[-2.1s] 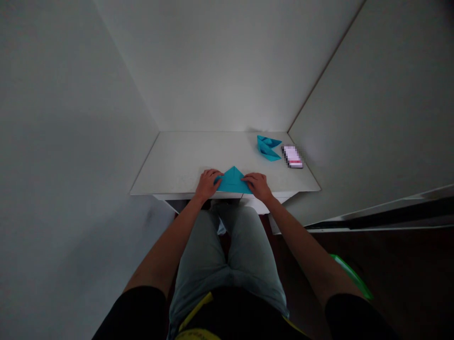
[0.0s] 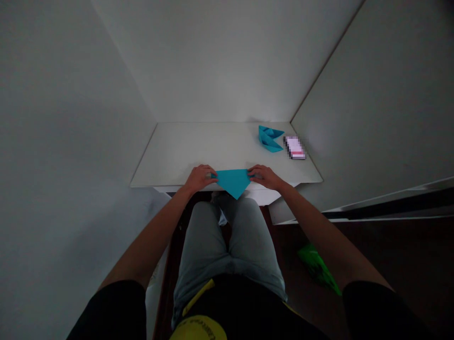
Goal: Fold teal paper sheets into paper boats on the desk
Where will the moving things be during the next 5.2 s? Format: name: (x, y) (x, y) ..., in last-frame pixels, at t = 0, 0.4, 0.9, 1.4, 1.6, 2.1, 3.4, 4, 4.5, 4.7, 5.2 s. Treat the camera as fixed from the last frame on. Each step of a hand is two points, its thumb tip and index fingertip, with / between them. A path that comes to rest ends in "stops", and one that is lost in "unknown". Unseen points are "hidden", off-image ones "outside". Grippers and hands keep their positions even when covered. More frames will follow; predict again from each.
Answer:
teal origami paper: (233, 181) (234, 181) (234, 185) (235, 187) (235, 170) (235, 161) (232, 163) (230, 168) (231, 174) (231, 175) (229, 167)
left hand: (218, 180)/(217, 175) (218, 180)/(213, 173) (217, 180)/(217, 178) (218, 187)/(219, 182) (219, 175)/(217, 175) (220, 168)/(219, 165) (222, 169)/(218, 172) (225, 173)/(224, 169) (222, 171)/(224, 164) (226, 178)/(228, 171) (224, 168)/(223, 166)
right hand: (250, 178)/(246, 175) (249, 178)/(247, 170) (249, 178)/(246, 173) (250, 184)/(249, 180) (250, 176)/(251, 175) (250, 167)/(250, 165) (242, 160)/(242, 155) (238, 172)/(235, 168) (240, 170)/(236, 167) (236, 181)/(234, 170) (239, 168)/(238, 165)

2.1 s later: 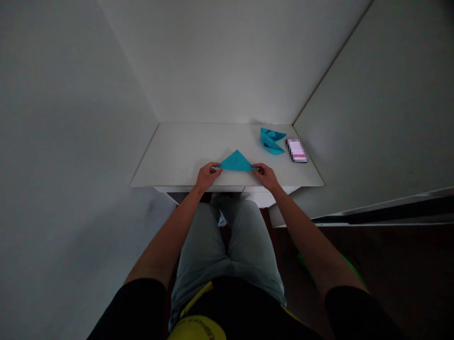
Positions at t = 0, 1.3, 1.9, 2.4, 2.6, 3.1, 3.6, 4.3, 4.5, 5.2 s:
teal origami paper: (236, 162) (234, 164) (231, 170) (232, 175) (232, 176) (230, 168) (235, 175) (235, 171) stops
left hand: (222, 169)/(221, 166) (223, 170)/(219, 173) (226, 175)/(226, 170) (223, 172)/(225, 166) (227, 180)/(230, 172) (225, 169)/(224, 168) (233, 173)/(230, 171) (237, 177)/(235, 166) stops
right hand: (252, 169)/(251, 167) (244, 162)/(244, 156) (240, 174)/(237, 169) (241, 172)/(237, 168) (237, 182)/(235, 172) (241, 170)/(239, 166) (242, 168)/(241, 168) (232, 171)/(233, 166) (233, 171)/(233, 166) (234, 171)/(234, 162)

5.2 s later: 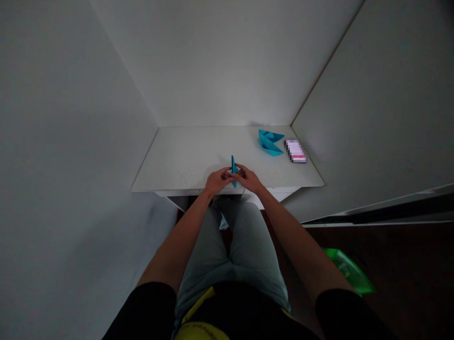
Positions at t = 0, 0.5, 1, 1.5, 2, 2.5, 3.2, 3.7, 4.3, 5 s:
teal origami paper: (234, 170) (234, 170) (235, 168) (235, 169) (232, 169) (234, 174) (234, 164) (233, 170) (227, 168) (249, 154)
left hand: (235, 178)/(233, 169) (235, 180)/(233, 170) (234, 177)/(232, 168) (231, 176)/(229, 162) (229, 173)/(229, 171) (230, 170)/(230, 175) (219, 162)/(219, 168) (229, 170)/(225, 175) (211, 159)/(215, 169) (222, 163)/(223, 166)
right hand: (233, 174)/(233, 165) (231, 176)/(233, 165) (237, 175)/(235, 167) (238, 176)/(236, 162) (240, 170)/(237, 170) (238, 169)/(238, 172) (249, 161)/(251, 165) (240, 170)/(247, 168) (245, 165)/(242, 167) (258, 166)/(254, 164)

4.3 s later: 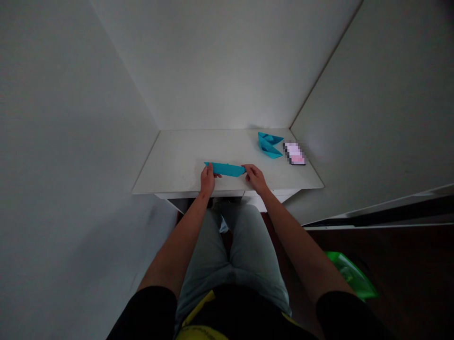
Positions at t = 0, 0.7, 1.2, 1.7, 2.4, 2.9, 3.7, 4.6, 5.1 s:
teal origami paper: (227, 170) (249, 157) (263, 155) (261, 154) (233, 159) (234, 163) (235, 151) (237, 152) (234, 149)
left hand: (211, 161)/(215, 171) (222, 165)/(223, 168) (228, 169)/(226, 174) (231, 171)/(228, 175) (217, 159)/(218, 163) (233, 144)/(231, 147) (231, 143)/(233, 139) (230, 147)/(234, 138) (229, 141)/(230, 136)
right hand: (245, 167)/(242, 169) (258, 169)/(254, 166) (270, 166)/(271, 158) (268, 166)/(268, 159) (241, 159)/(237, 151) (240, 157)/(242, 143) (229, 143)/(232, 144) (231, 138)/(235, 141) (234, 137)/(237, 139)

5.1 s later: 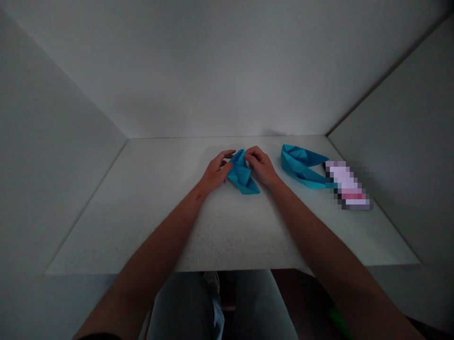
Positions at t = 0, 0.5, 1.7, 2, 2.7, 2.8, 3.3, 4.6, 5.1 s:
teal origami paper: (242, 174) (243, 172) (239, 166) (240, 171) (239, 171) (240, 170) (241, 172) (229, 154) (228, 154)
left hand: (234, 161)/(236, 151) (236, 162)/(237, 156) (228, 155)/(229, 144) (230, 156)/(231, 151) (229, 151)/(234, 156) (233, 155)/(236, 158) (234, 162)/(234, 158) (189, 140)/(195, 147) (186, 136)/(184, 141)
right hand: (243, 155)/(246, 157) (253, 146)/(256, 153) (248, 149)/(250, 156) (248, 153)/(247, 156) (246, 157)/(246, 153) (244, 156)/(243, 154) (240, 158)/(243, 159) (254, 147)/(253, 142) (258, 144)/(258, 140)

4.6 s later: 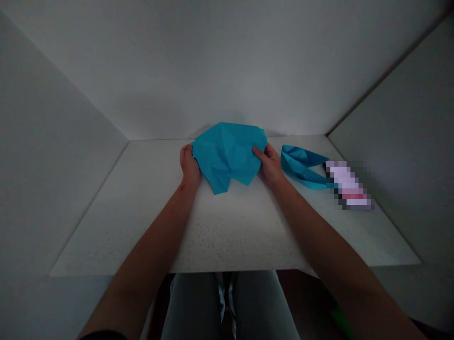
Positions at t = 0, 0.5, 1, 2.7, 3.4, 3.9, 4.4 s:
teal origami paper: (229, 155) (228, 155) (221, 164) (127, 210) stops
teal paper boat: (306, 175) (306, 175) (306, 175) (317, 177) (203, 142) (246, 158) (243, 165)
left hand: (189, 142)/(195, 148) (186, 138)/(184, 143) (170, 134)/(167, 137) (296, 179)/(306, 165) (211, 151)/(206, 149) (240, 163)/(242, 161) (238, 158)/(234, 160)
right hand: (253, 148)/(252, 143) (258, 145)/(258, 141) (255, 148)/(260, 136) unknown

